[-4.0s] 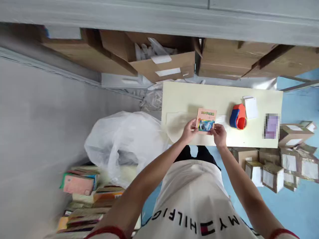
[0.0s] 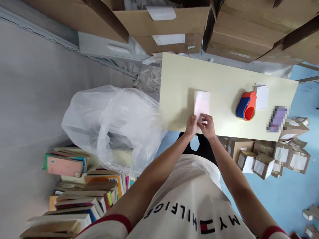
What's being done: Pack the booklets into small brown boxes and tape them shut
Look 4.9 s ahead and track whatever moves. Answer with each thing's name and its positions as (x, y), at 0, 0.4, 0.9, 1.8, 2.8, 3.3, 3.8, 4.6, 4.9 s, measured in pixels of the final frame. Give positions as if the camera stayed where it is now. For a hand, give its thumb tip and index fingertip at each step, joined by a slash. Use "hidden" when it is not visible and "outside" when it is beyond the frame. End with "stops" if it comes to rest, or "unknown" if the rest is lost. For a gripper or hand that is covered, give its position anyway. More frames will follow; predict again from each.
small pink booklet: (202, 108) (199, 110) (175, 74) (178, 77) stops
white foam wrapping sheet: (202, 107) (200, 110) (176, 74) (178, 77) stops
left hand: (197, 113)/(203, 114) (194, 121)/(191, 117) (171, 87)/(169, 86) (191, 144)/(189, 137) outside/(147, 224) outside unknown
right hand: (198, 122)/(201, 115) (203, 125)/(207, 118) (179, 98)/(182, 88) (214, 144)/(211, 136) outside/(154, 222) outside outside outside outside

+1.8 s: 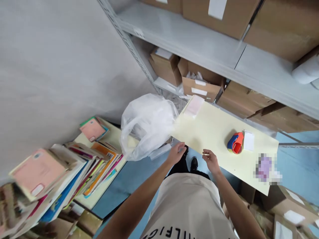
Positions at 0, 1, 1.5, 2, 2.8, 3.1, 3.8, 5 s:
small brown cardboard box: hidden outside outside outside outside outside (177, 188) (212, 129)
left hand: (186, 147)/(186, 144) (98, 237)/(104, 218) outside unknown
right hand: (202, 155)/(202, 151) (104, 232)/(117, 212) outside outside outside outside (221, 192)/(217, 184) (229, 144)/(230, 138)

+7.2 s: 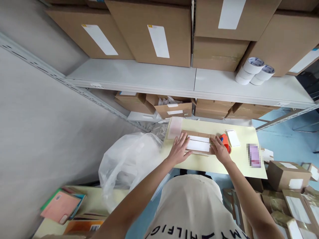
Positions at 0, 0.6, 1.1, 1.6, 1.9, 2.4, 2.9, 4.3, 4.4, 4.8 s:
small brown cardboard box: (198, 143) (200, 149) (199, 154) (200, 149) stops
orange and blue tape dispenser: (225, 143) (225, 143) (225, 143) (223, 143) (224, 140) (209, 145) (210, 146) (210, 149) (210, 148) (214, 149)
left hand: (191, 150)/(189, 138) (196, 157)/(192, 142) (195, 163)/(192, 149) (196, 157)/(196, 145) (196, 158)/(196, 147) (195, 155)/(195, 146) (199, 142)/(199, 144) (194, 154)/(183, 139) (197, 163)/(189, 136) (194, 158)/(197, 138)
right hand: (213, 146)/(210, 139) (214, 150)/(211, 144) (213, 156)/(210, 151) (219, 146)/(222, 142) (225, 144)/(227, 137) (211, 139)/(211, 145) (213, 141)/(212, 145) (212, 143)/(213, 146) (213, 143)/(213, 145) (217, 148)/(218, 145)

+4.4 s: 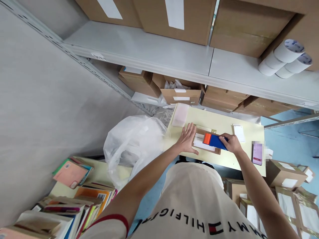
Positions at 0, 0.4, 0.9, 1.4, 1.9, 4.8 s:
small brown cardboard box: (204, 141) (204, 140) (203, 139) (202, 139) (203, 139) (202, 148)
orange and blue tape dispenser: (215, 141) (221, 141) (231, 145) (236, 150) (234, 145) (235, 153)
left hand: (199, 154)/(195, 126) (197, 148)/(202, 128) (213, 155)/(215, 134) (216, 155)/(218, 142) (222, 154)/(223, 139) (192, 148)/(188, 143)
right hand: (219, 137)/(219, 139) (223, 142)/(223, 139) (232, 145)/(230, 144) (235, 150)/(236, 148) (236, 147)/(235, 143) (213, 154)/(216, 148)

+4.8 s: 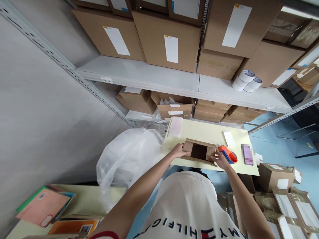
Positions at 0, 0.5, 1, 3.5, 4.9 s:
small pink booklet: (175, 127) (175, 127) (175, 127) (175, 125) (204, 144)
white foam wrapping sheet: (175, 127) (175, 127) (175, 127) (175, 125) (202, 144)
small brown cardboard box: (199, 151) (198, 152) (200, 148) (202, 142) (205, 143)
left hand: (190, 153)/(186, 150) (191, 162)/(188, 148) (195, 153)/(189, 137) (170, 130)/(170, 127) unknown
right hand: (210, 155)/(212, 151) (209, 163)/(206, 148) (205, 146)/(207, 138) (209, 152)/(219, 144) (224, 147)/(225, 140)

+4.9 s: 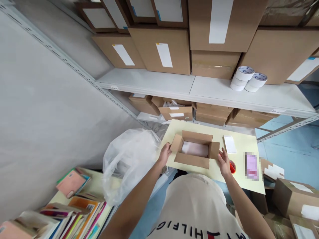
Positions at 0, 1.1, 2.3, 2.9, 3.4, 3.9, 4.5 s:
orange and blue tape dispenser: (232, 167) (232, 167) (225, 160) (205, 151) (206, 152) (209, 156) (208, 157)
right hand: (217, 155)/(221, 147) (207, 148)/(207, 138) (224, 163)/(226, 163) (205, 143)/(213, 153) (207, 145)/(214, 154) (209, 150)/(215, 159) (208, 150)/(215, 159)

